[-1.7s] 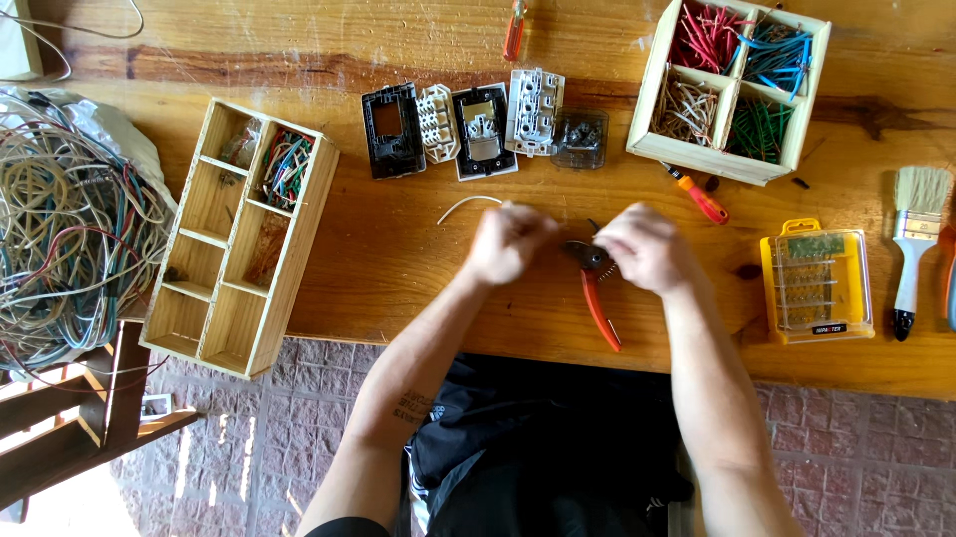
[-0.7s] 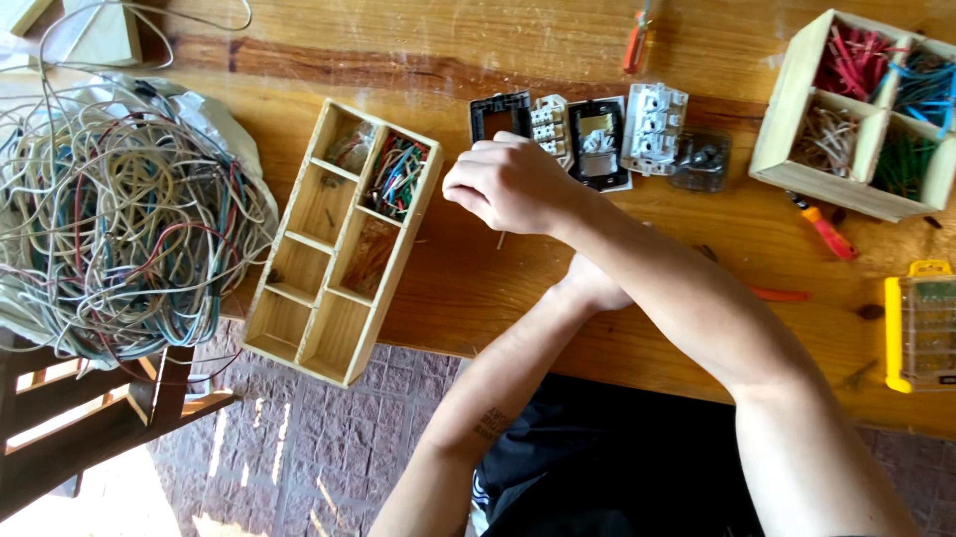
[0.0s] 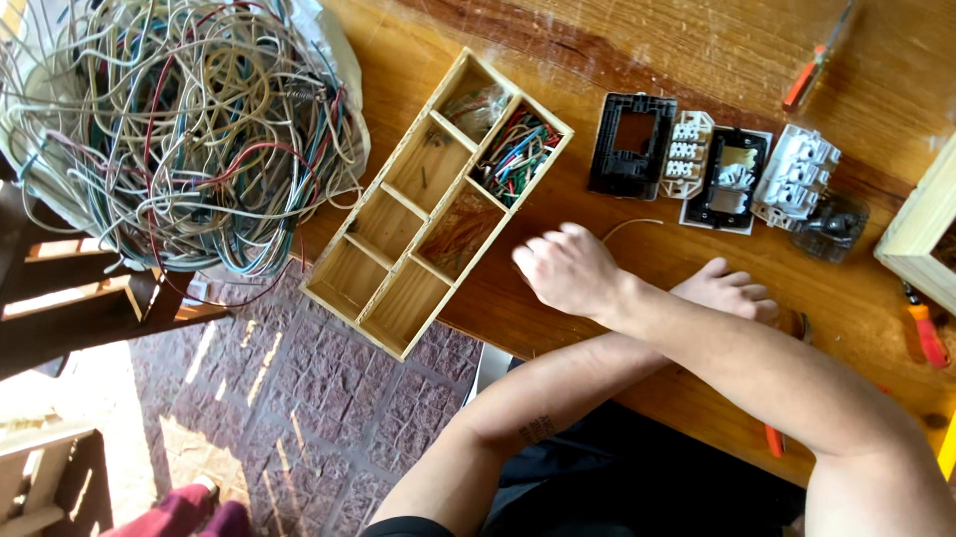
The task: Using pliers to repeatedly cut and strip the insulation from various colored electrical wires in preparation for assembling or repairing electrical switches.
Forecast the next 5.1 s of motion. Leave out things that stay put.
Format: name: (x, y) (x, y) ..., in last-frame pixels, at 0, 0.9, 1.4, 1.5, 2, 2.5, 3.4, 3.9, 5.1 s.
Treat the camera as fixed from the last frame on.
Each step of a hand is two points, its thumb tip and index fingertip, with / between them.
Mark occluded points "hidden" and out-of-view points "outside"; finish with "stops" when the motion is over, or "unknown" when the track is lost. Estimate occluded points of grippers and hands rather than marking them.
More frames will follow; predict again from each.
short white wire piece: hidden (773, 286) (820, 322) (829, 326) (794, 337) (782, 329) (800, 329) stops
left hand: (766, 324)/(752, 314) (764, 292)/(772, 284) (827, 323)/(824, 320) (839, 323)/(835, 317) (789, 328)/(763, 328) (778, 319)/(735, 330) (797, 334)/(792, 323) (803, 338)/(786, 319) (820, 345)/(823, 343)
right hand: (523, 266)/(535, 270) (855, 292)/(839, 282) (830, 321)/(808, 351) (839, 318)/(814, 346) (815, 343)/(812, 348) (820, 340)/(821, 346) (821, 337)/(855, 353) (827, 340)/(859, 363) (819, 343)/(849, 364)

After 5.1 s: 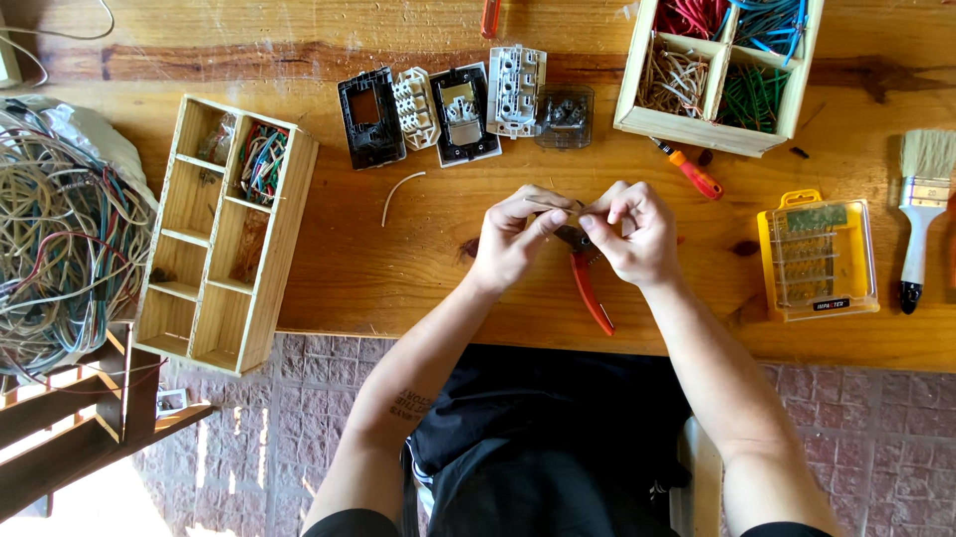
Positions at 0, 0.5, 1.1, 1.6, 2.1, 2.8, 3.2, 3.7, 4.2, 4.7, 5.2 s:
red-handled cutting pliers: (584, 255) (592, 252) (653, 223) (592, 306) (583, 292) (582, 292) (579, 290) (578, 294) stops
short white wire piece: (556, 206) (553, 224) (554, 229) (556, 232) (558, 244) (561, 242) stops
left hand: (566, 215)/(570, 213) (547, 237)/(541, 232) (542, 237)/(539, 238) (544, 237)/(540, 240) (555, 247)/(548, 248) (556, 241)/(548, 245) (551, 246)/(551, 262) (555, 242)/(553, 257) (554, 245)/(554, 251) (558, 250)/(556, 259) (554, 243)/(550, 256)
right hand: (584, 215)/(612, 223) (562, 316)/(629, 230) (688, 249)/(666, 222) (584, 347)/(567, 307) (568, 325)/(563, 297) (567, 316)/(562, 288) (563, 318)/(564, 281) (563, 322)/(565, 285) (562, 327)/(566, 288) stops

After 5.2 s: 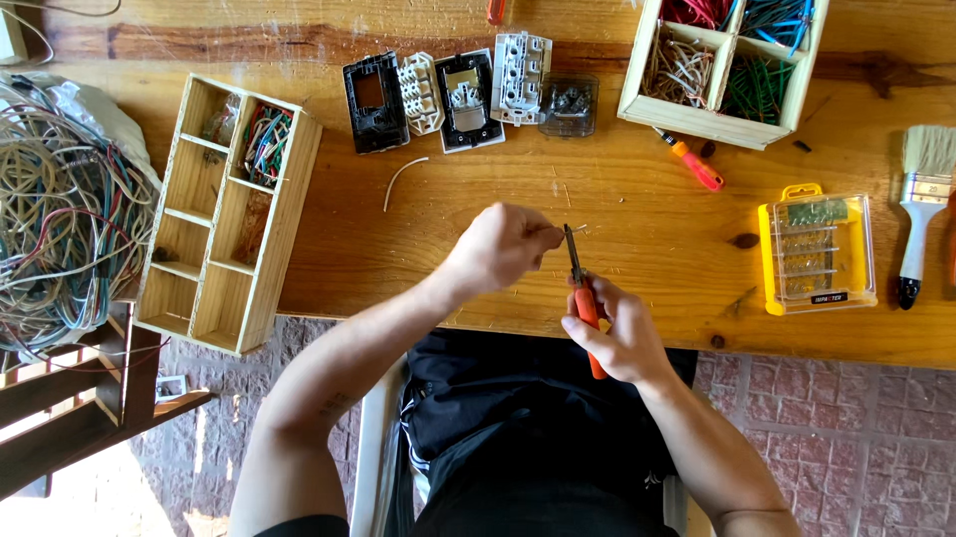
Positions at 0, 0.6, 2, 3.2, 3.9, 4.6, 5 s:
red-handled cutting pliers: (581, 294) (585, 296) (640, 223) (598, 308) (584, 292) stops
short white wire piece: (569, 230) (557, 215) (587, 270) (576, 245) (570, 245) (567, 236) (576, 234)
left hand: (558, 235)/(554, 248) (545, 219)/(546, 248) (577, 269)/(578, 290) (560, 247)/(560, 247) (555, 245)/(561, 247) (559, 237)/(550, 238) (564, 237)/(562, 248)
right hand: (568, 321)/(570, 286) (570, 328)/(570, 288) (591, 263)/(589, 280) (587, 342)/(575, 287) (566, 303)/(558, 280) (559, 294)/(557, 273) (565, 298)/(563, 274)

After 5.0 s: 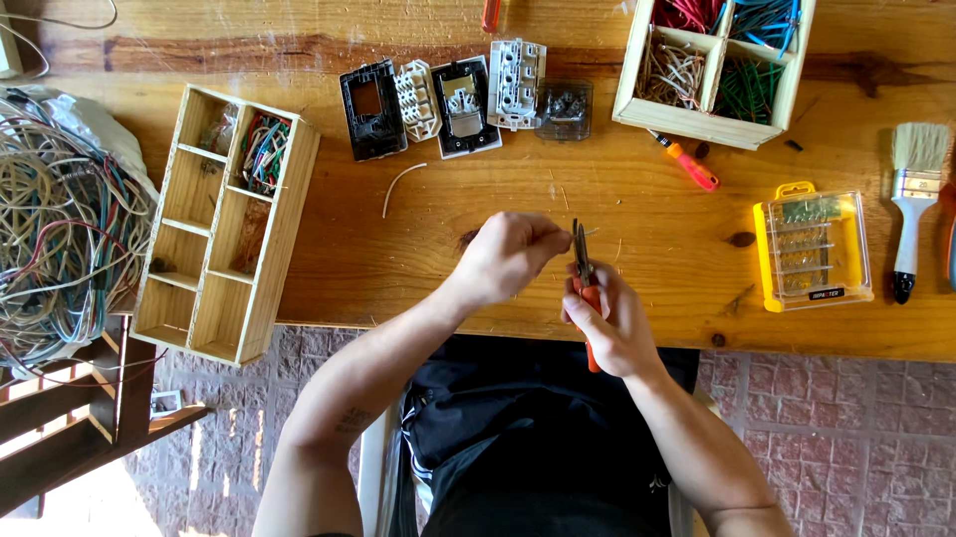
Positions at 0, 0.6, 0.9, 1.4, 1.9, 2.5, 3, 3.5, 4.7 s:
red-handled cutting pliers: (587, 286) (593, 277) (592, 281) (590, 283) (596, 284) (629, 221) (635, 207) stops
short white wire piece: (577, 234) (583, 223) (584, 225) (580, 229) (583, 232) (562, 219) (576, 236) (578, 242) (575, 250)
left hand: (565, 237)/(563, 249) (575, 224)/(565, 228) (570, 233)/(558, 231) (564, 223)/(558, 252) (573, 233)/(560, 234) (551, 222)/(548, 220) (566, 235)/(562, 237) (567, 241)/(562, 244) (559, 249)/(562, 260)
right hand: (567, 298)/(564, 275) (573, 284)/(572, 267) (573, 288)/(572, 273) (572, 294)/(577, 271) (573, 293)/(576, 272) (601, 235)/(628, 193) (586, 229)/(578, 260) (587, 239)/(581, 258) (585, 242)/(590, 238)

